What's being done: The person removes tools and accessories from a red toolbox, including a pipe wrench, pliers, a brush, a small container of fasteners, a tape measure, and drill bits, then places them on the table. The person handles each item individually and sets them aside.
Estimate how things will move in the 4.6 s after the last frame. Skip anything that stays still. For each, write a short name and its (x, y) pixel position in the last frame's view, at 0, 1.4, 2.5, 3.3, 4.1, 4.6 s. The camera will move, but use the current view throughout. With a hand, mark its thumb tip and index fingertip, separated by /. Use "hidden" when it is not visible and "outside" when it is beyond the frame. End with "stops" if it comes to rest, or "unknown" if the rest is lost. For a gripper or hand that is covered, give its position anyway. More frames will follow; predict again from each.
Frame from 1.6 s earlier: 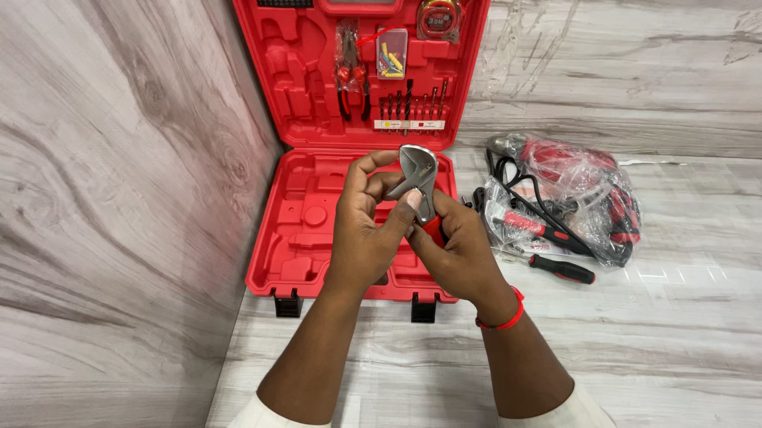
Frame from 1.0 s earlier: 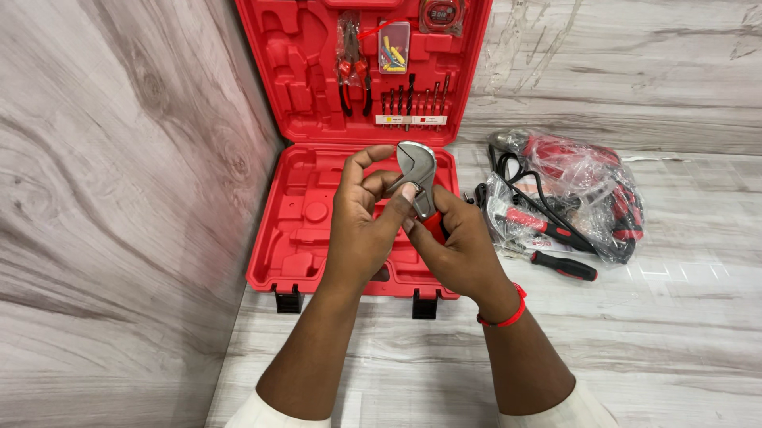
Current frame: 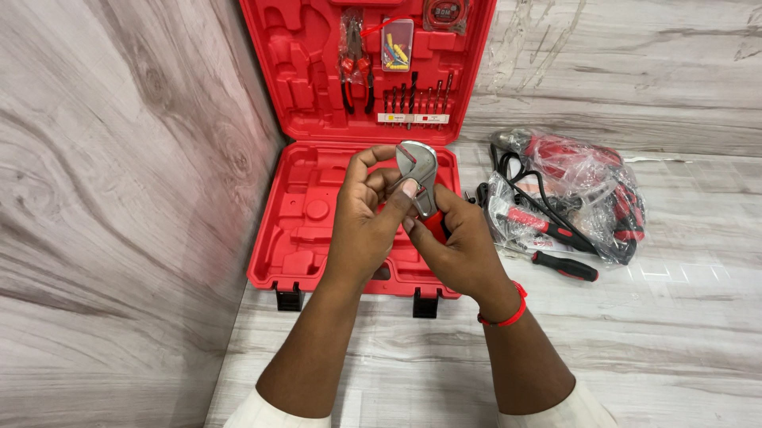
adjustable wrench with red and black handle: (430, 216) (434, 213) (438, 213) (439, 213) stops
left hand: (414, 186)/(399, 153) (414, 194)/(401, 157) (417, 196)/(405, 157) (423, 204)/(403, 150) (427, 212)/(405, 151) (425, 205)/(399, 147)
right hand: (408, 221)/(412, 218) (412, 218)/(414, 215) (415, 218)/(417, 213) (414, 214)/(411, 202) (420, 216)/(412, 195) (418, 212)/(413, 193)

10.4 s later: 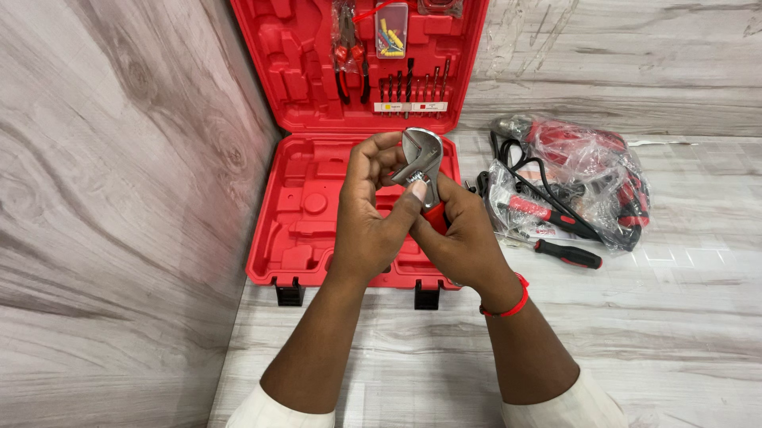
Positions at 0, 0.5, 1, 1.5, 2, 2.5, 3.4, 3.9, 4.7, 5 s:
adjustable wrench with red and black handle: (433, 206) (432, 207) (433, 205) (431, 207) (431, 206) (428, 210) (453, 210) (529, 233) (533, 256) (536, 255)
left hand: (420, 187)/(398, 134) (417, 188)/(398, 136) (421, 188)/(396, 131) (418, 186)/(397, 141) (418, 186)/(393, 140) (417, 188)/(386, 139) (427, 183)/(405, 155) (453, 189)/(435, 164) (443, 181)/(430, 161) (423, 173)/(413, 156)
right hand: (407, 212)/(403, 193) (409, 213)/(402, 187) (410, 212)/(401, 183) (407, 213)/(399, 190) (406, 212)/(397, 182) (404, 222)/(401, 207) (433, 219)/(449, 198) (513, 235)/(525, 219) (527, 257)/(528, 242) (520, 243)/(529, 233)

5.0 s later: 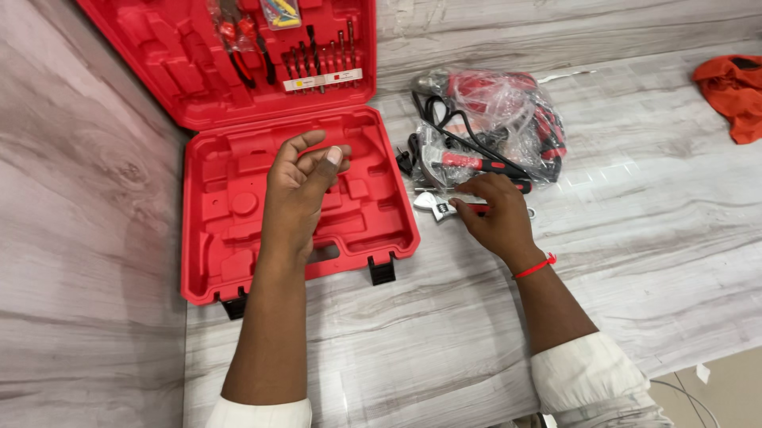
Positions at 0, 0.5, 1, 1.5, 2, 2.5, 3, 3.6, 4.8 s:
red and black pliers in plastic wrap: (238, 31) (238, 31) (238, 31) (238, 31) (240, 16) (237, 10) (282, 53) (354, 141) (360, 145)
left hand: (335, 151)/(324, 133) (275, 143)/(268, 131) (232, 55)/(200, 38) (227, 53)/(193, 7) (263, 44)/outside (256, 30)/outside (269, 63)/(223, 23) (339, 162)/(349, 144) (332, 165)/(337, 129)
right hand: (454, 202)/(461, 190) (339, 167)/(340, 158) (267, 58)/(260, 54) (283, 59)/(264, 69) (275, 51)/(248, 50) (270, 41)/(243, 36) (324, 63)/(293, 74) (400, 142)/(369, 165) (403, 159)/(387, 145)

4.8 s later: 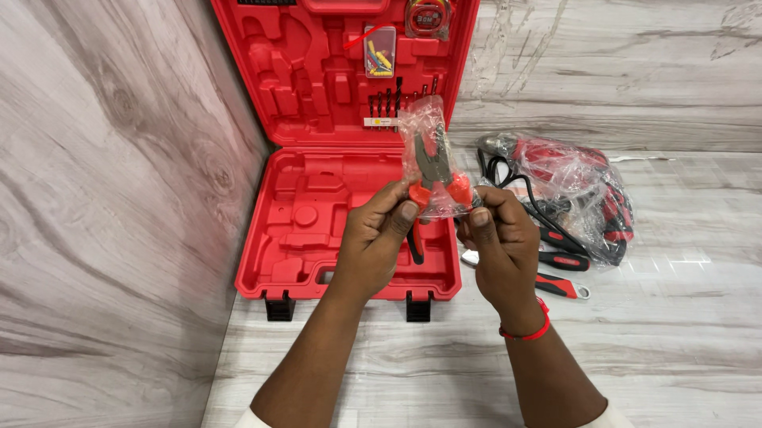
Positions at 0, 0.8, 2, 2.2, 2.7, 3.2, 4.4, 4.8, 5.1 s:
red and black pliers in plastic wrap: (439, 191) (444, 208) (430, 199) (430, 199) (420, 195) (460, 193) (522, 260) stops
left hand: (413, 205)/(421, 174) (422, 212)/(443, 199) (427, 216)/(430, 181) (427, 212)/(433, 187) (417, 198)/(423, 185) (442, 216)/(456, 192) (448, 225)/(450, 191) (438, 218)/(438, 183) (414, 201)/(413, 168)
right hand: (480, 211)/(464, 195) (445, 232)/(468, 216) (449, 220)/(464, 197) (448, 217)/(457, 195) (405, 256)/(435, 193) (431, 233)/(472, 190) (534, 288)/(544, 257) (529, 290)/(549, 249) (531, 284)/(555, 243)

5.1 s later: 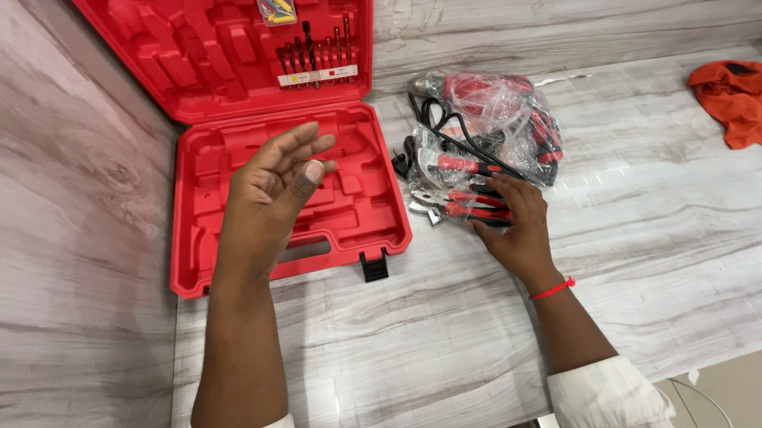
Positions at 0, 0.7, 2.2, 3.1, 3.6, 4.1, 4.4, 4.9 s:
left hand: (322, 163)/(316, 124) (226, 150)/(224, 111) outside outside outside outside outside outside
right hand: (472, 225)/(487, 180) (282, 199)/(292, 151) (242, 262)/(259, 217) stops

